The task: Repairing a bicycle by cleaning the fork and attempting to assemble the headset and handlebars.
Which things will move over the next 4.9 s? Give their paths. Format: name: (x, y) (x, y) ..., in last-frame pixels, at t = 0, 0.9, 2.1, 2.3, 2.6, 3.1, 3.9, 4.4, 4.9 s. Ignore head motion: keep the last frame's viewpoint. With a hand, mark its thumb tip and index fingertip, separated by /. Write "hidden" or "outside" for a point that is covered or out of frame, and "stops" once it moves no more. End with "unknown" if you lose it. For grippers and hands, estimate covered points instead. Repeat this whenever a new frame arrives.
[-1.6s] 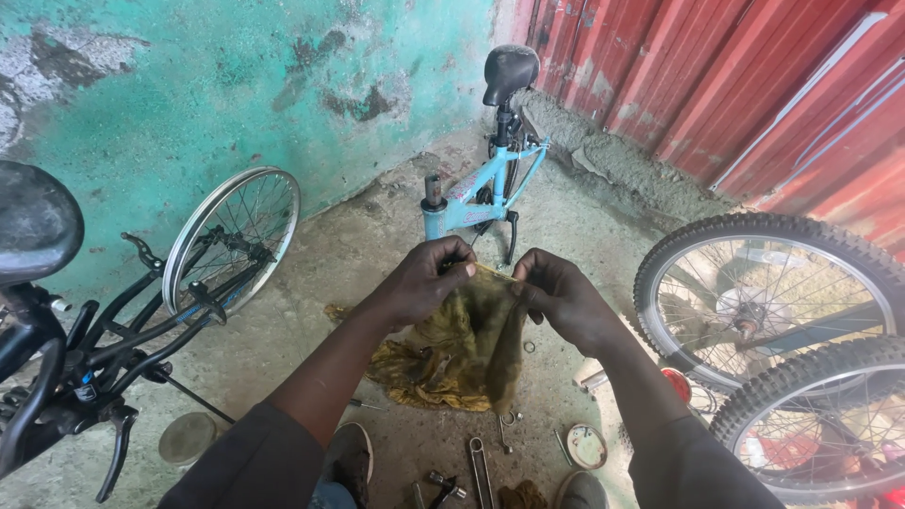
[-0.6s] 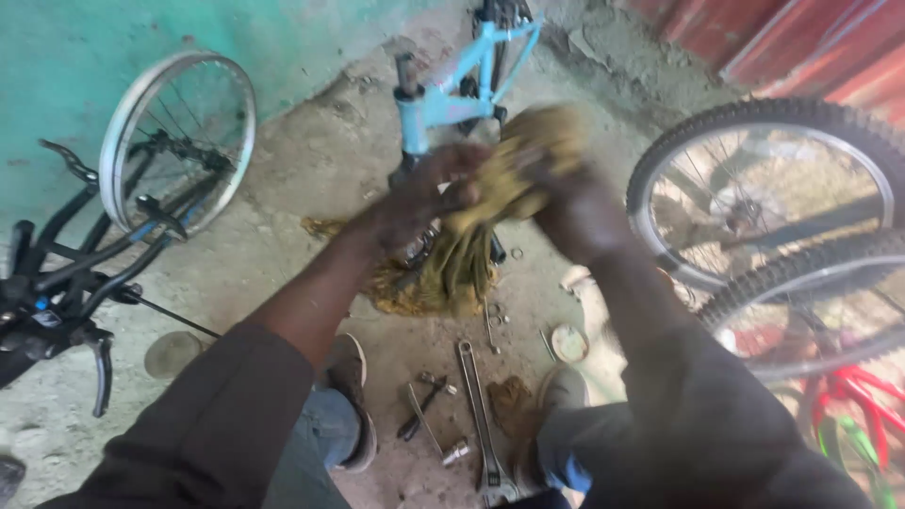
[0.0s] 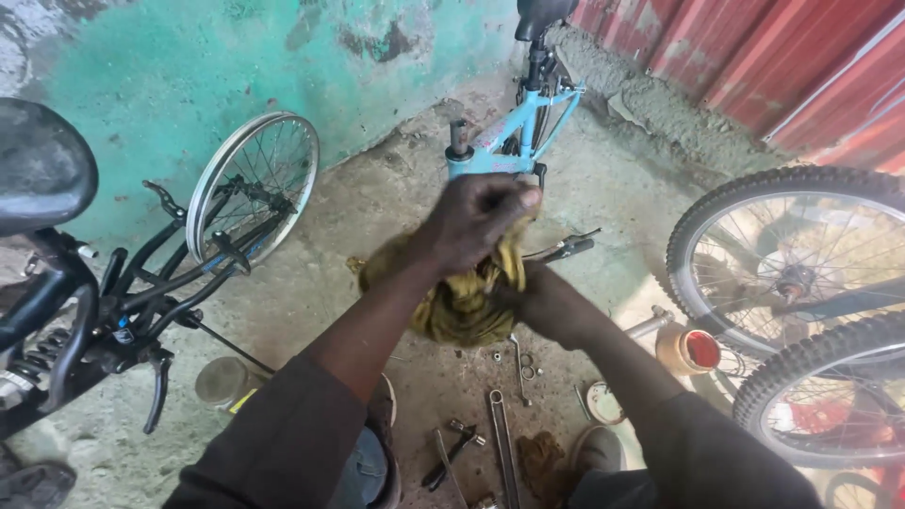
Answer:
dirty yellow rag: (467, 290) (420, 387) (507, 333) (519, 283) (523, 247) (468, 187) (520, 214) (763, 266) hidden
left hand: (532, 194)/(531, 213) (424, 333)/(411, 328) (518, 300)/(513, 303) (526, 263)/(506, 237) (491, 239)/(529, 265) (471, 163)/(442, 154) (530, 228)/(500, 185) (500, 273)/(493, 233) (443, 229)/(431, 207)
right hand: (493, 290)/(500, 274) (433, 419)/(427, 421) (505, 338)/(506, 284) (547, 244)/(537, 223) (585, 229)/(568, 224) (522, 276)/(520, 263) (562, 217)/(504, 201) (789, 277)/(768, 270) (820, 483)/(805, 473)

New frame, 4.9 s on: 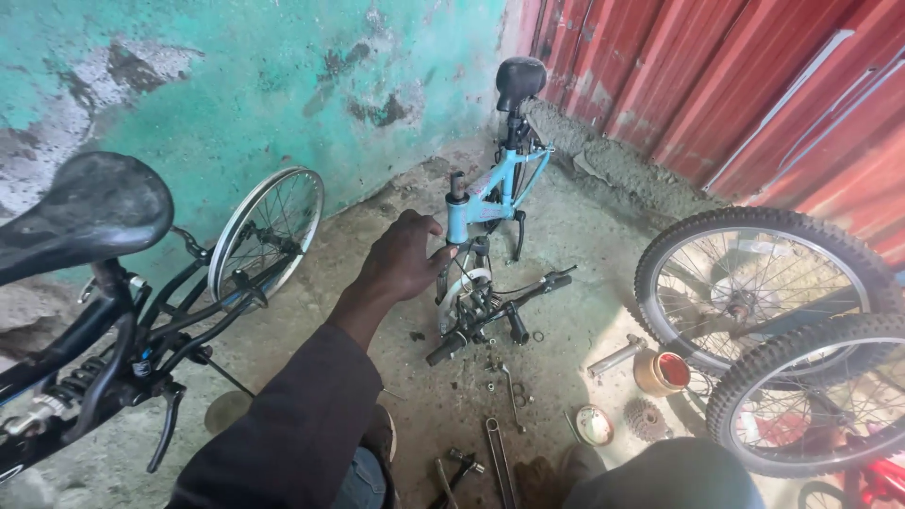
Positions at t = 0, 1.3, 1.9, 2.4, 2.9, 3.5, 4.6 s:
left hand: (447, 253)/(435, 236) (439, 178)/(422, 158) (479, 292)/(485, 282) (492, 324)/(501, 319) (477, 337)/(473, 321) (428, 229)/(433, 233) (444, 256)/(451, 262)
right hand: (795, 488)/(782, 481) (607, 349)/(623, 354) (668, 398)/(694, 416) (657, 394)/(682, 413) (640, 367)/(638, 354) (483, 209)/(474, 193) (447, 200)/(455, 192)

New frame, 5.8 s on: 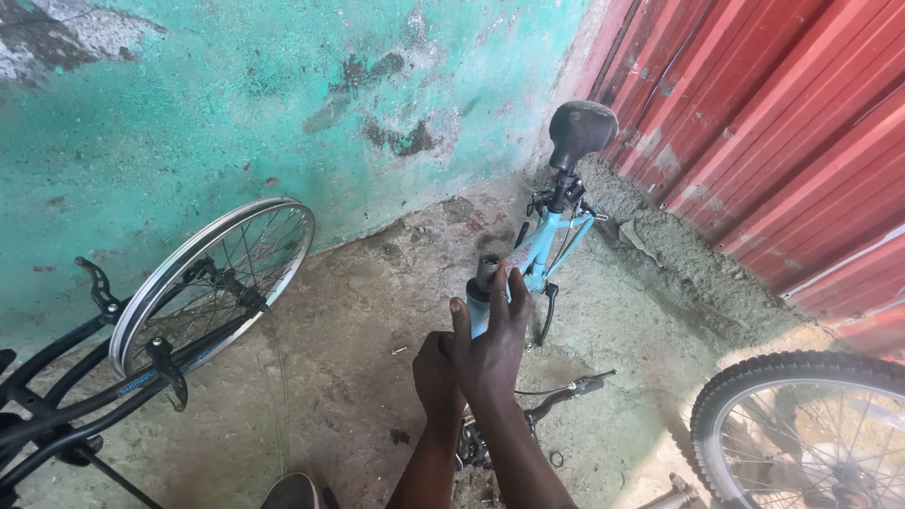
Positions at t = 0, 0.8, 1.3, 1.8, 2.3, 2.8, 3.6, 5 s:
left hand: (458, 324)/(461, 360) (452, 343)/(463, 346) (449, 339)/(456, 344) (446, 341)/(453, 341) (553, 346)/(548, 336) (596, 412)/(593, 422) (530, 493)/(528, 498) (475, 504)/(477, 503)
right hand: (456, 304)/(499, 266) (483, 314)/(482, 260) (479, 341)/(487, 279) (519, 340)/(554, 274) (621, 417)/(617, 406) (694, 494)/(703, 490) outside/(669, 499) outside

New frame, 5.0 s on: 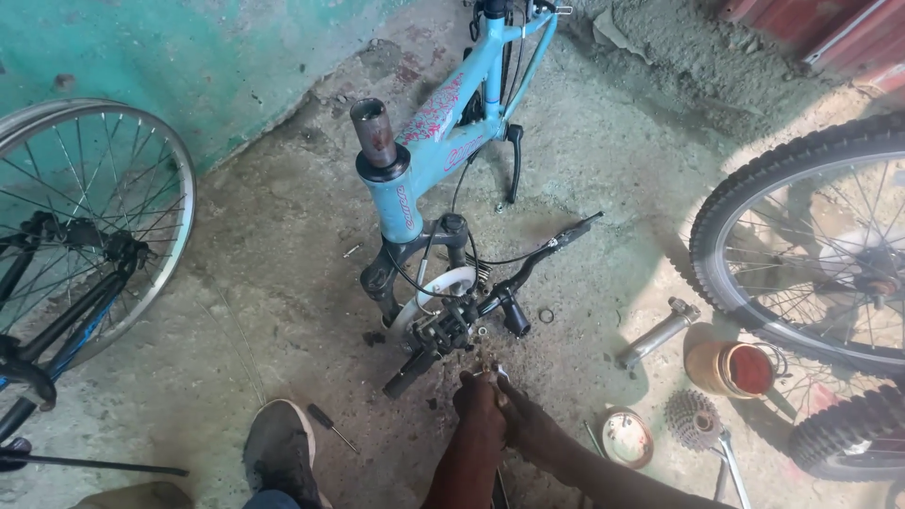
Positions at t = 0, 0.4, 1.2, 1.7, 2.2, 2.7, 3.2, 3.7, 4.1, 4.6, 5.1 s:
light blue bicycle frame with saddle: (450, 120) (450, 120) (450, 120) (450, 120) (458, 122) (442, 108) (455, 108) (462, 98) (457, 92) (461, 97) (481, 70)
black bicycle fork with steerer tube: (407, 252) (407, 252) (407, 252) (407, 252) (417, 245) (401, 238) (410, 246) (416, 237) (412, 231) (420, 232) (438, 237)
black handlebar with stem and brake levers: (502, 293) (502, 293) (502, 293) (504, 294) (507, 310) (601, 266) (718, 324) (676, 321) (653, 308) (670, 246) (534, 176)
small brown greasy rag: hidden (488, 423) (533, 414) (570, 431) stops
left hand: (481, 377)/(484, 375) (442, 366)/(468, 368) (512, 387)/(523, 399) (555, 357)/(554, 347) (437, 241)/(422, 258) (409, 222)/(392, 248) (408, 223)/(409, 258) (417, 217)/(409, 251) (394, 199)/(408, 236) (403, 206)/(409, 237) (423, 198)/(434, 233)
right hand: (500, 401)/(500, 382) (486, 443)/(460, 402) (526, 399)/(543, 411) (536, 327)/(545, 317) (504, 334)/(531, 307) (600, 297)/(598, 274) (726, 354)/(741, 351) (698, 378)/(701, 355) (689, 328)/(691, 278) (705, 260)/(706, 190) (500, 131)/(538, 95)

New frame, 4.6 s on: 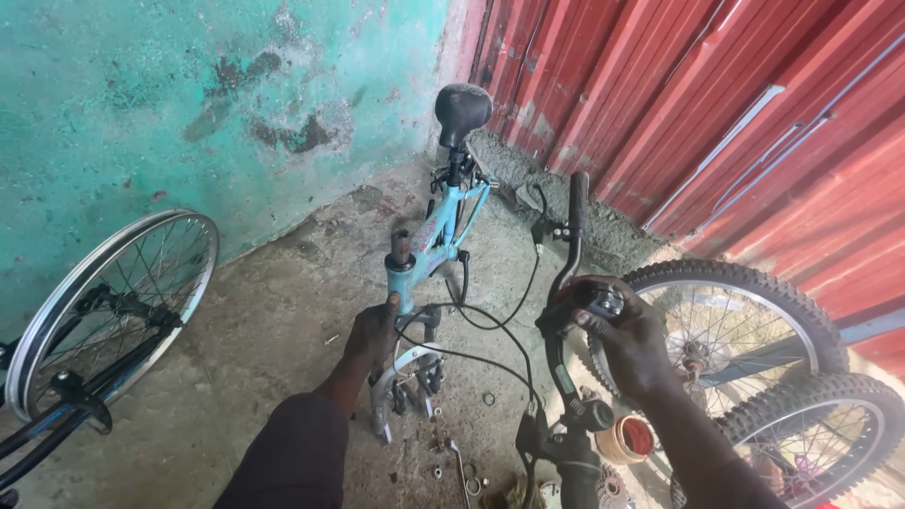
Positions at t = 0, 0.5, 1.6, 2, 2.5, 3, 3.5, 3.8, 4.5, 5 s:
light blue bicycle frame with saddle: (437, 236) (451, 222) (450, 210) (457, 233) (442, 235) (440, 242) (442, 246) (477, 248) (446, 247) (436, 236)
black bicycle fork with steerer tube: (404, 322) (420, 326) (420, 338) (431, 327) (411, 331) (400, 326) (401, 322) (436, 327) (407, 325) (401, 326)
black handlebar with stem and brake levers: (557, 318) (485, 284) (447, 248) (531, 373) (465, 415) (451, 402) stops
small brown greasy rag: (505, 495) (505, 495) (505, 495) (505, 495) (505, 495) (505, 495) (505, 495) (505, 495) (489, 486) (481, 469)
left hand: (398, 301)/(395, 326) (414, 296)/(415, 323) (434, 311)/(423, 327) (420, 331)/(425, 311) (405, 306)/(401, 342) (395, 302)/(394, 334) (400, 322)/(387, 295) (434, 329)/(427, 332) (407, 321)/(398, 336) (392, 329)/(390, 330)
right hand: (566, 317)/(566, 289) (475, 258)/(492, 243) (438, 224)/(442, 218) (514, 345)/(531, 324) (492, 423)/(495, 412) (522, 407)/(520, 394) (579, 483)/(583, 478) (563, 501)/(565, 497) (464, 479)/(463, 470) (476, 460)/(482, 459)

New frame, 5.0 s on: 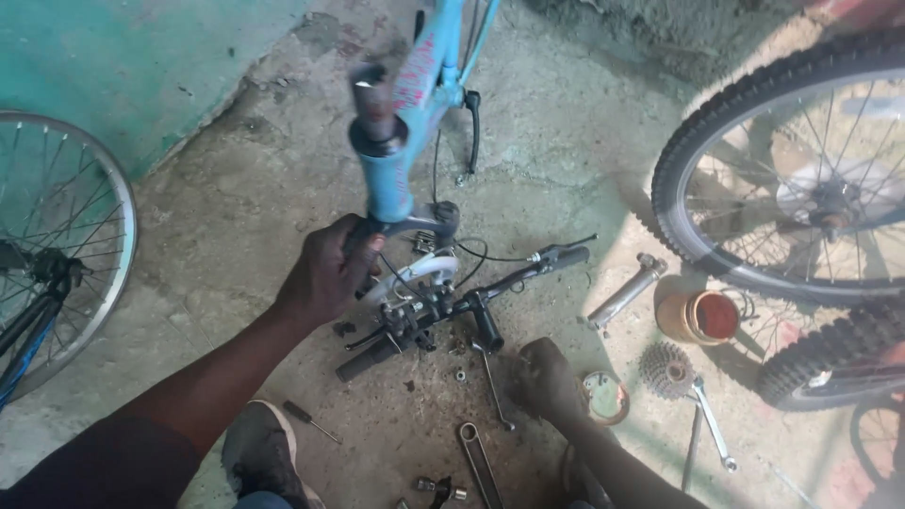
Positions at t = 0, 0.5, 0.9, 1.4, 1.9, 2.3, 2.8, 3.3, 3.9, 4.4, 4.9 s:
light blue bicycle frame with saddle: (421, 78) (430, 64) (424, 57) (430, 63) (422, 53) (420, 56) (420, 64) (432, 59) (426, 85) (422, 108) (417, 39)
black bicycle fork with steerer tube: (396, 229) (404, 232) (405, 234) (424, 225) (426, 225) (424, 227) (425, 226) (427, 225) (420, 237) (405, 241) (401, 227)
black handlebar with stem and brake levers: (474, 300) (474, 300) (474, 300) (474, 300) (474, 300) (474, 300) (474, 300) (474, 300) (474, 300) (473, 326) hidden
small brown greasy rag: (526, 389) (528, 409) (528, 409) (528, 409) (528, 409) (528, 409) (528, 409) (528, 409) (528, 409) (528, 409) hidden
metal headset ring: hidden (530, 344) (532, 327) (508, 125) (437, 83) (423, 90) (420, 111) (419, 128) (392, 150) stops
left hand: (376, 245)/(375, 245) (385, 242)/(379, 247) (387, 244)/(385, 252) (410, 241)/(407, 247) (418, 244)/(410, 247) (418, 240)/(409, 248) (416, 244)/(407, 249) (411, 231)/(413, 241) (430, 240)/(409, 226) (417, 243)/(392, 234) (411, 235)/(396, 220)
right hand: (519, 363)/(526, 360) (538, 349)/(530, 329) (545, 324)/(528, 322) (522, 140)/(512, 132) (458, 109)/(436, 80) (443, 82)/(431, 56) (414, 153)/(433, 64) (431, 136)/(435, 124) (494, 269)/(506, 273) (481, 356)/(488, 333) unknown

